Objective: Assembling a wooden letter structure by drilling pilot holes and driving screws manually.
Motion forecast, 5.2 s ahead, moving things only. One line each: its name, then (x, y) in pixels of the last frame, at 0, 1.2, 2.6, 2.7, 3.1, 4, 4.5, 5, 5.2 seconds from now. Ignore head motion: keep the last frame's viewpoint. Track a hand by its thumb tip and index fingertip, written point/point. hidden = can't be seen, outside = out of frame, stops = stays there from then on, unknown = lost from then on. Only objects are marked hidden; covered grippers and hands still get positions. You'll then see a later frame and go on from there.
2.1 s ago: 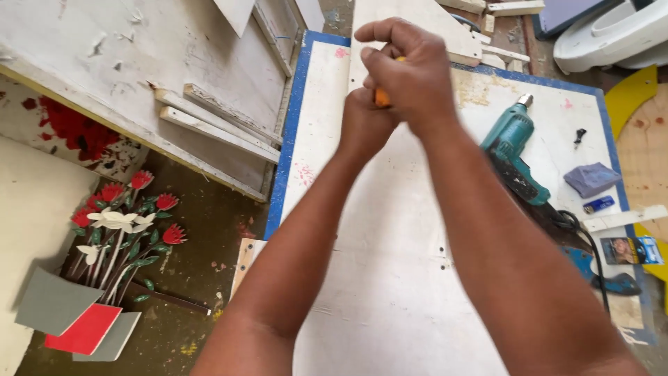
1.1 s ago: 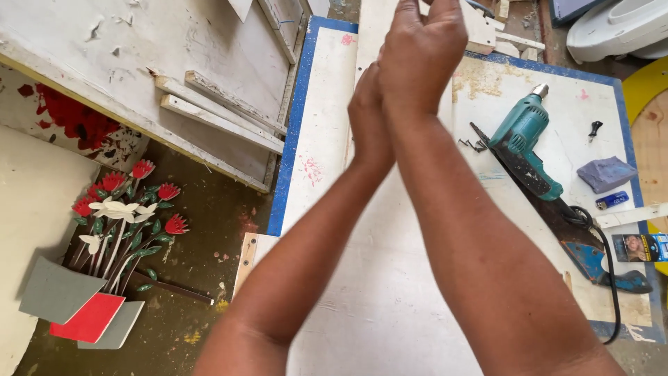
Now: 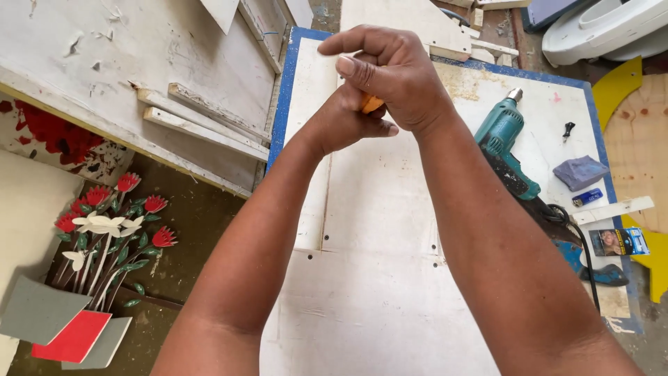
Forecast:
orange-handled screwdriver: (371, 102) (352, 56) (359, 84) (374, 88) hidden hidden (365, 94) (349, 94) (363, 96)
left hand: (395, 125)/(378, 108) (380, 114)/(360, 103) (375, 92)/(368, 95) (388, 104)/(373, 97) (374, 93)/(366, 105) (365, 87)/(352, 101) (381, 98)/(368, 106) (375, 87)/(347, 66) (367, 103)/(352, 112)
right hand: (338, 56)/(325, 47) (322, 50)/(308, 34) (338, 30)/(321, 24) (336, 44)/(318, 32) (362, 17)/(369, 60) (380, 12)/(384, 43) (345, 22)/(342, 42) (303, 74)/(278, 53) (322, 41)/(301, 29)

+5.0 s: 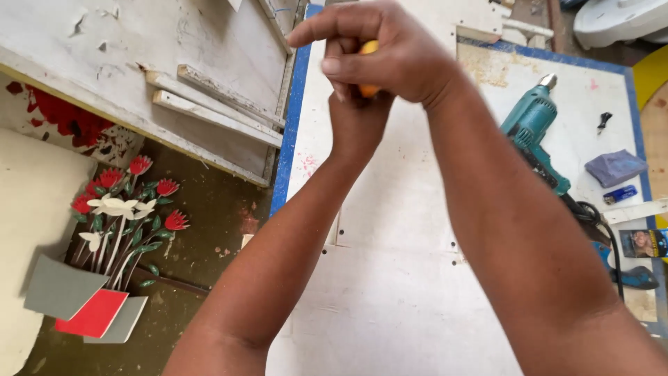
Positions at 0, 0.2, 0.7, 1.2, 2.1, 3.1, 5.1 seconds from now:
orange-handled screwdriver: (368, 87) (382, 89) (373, 37) (411, 47) (411, 62) (486, 210) (519, 240)
large white wooden letter: (397, 198) (397, 198) (397, 198) (397, 198) (397, 198) (421, 224) (157, 117)
left hand: (395, 77)/(366, 54) (386, 94)/(369, 105) (382, 84)/(378, 81) (398, 98)/(384, 112) (403, 106)/(396, 107) (353, 204)/(332, 192) unknown
right hand: (320, 66)/(292, 41) (342, 28)/(319, 14) (342, 6)/(326, 5) (405, 1)/outside (403, 32)/(389, 13) (502, 240)/(503, 226) (505, 166)/(524, 134)

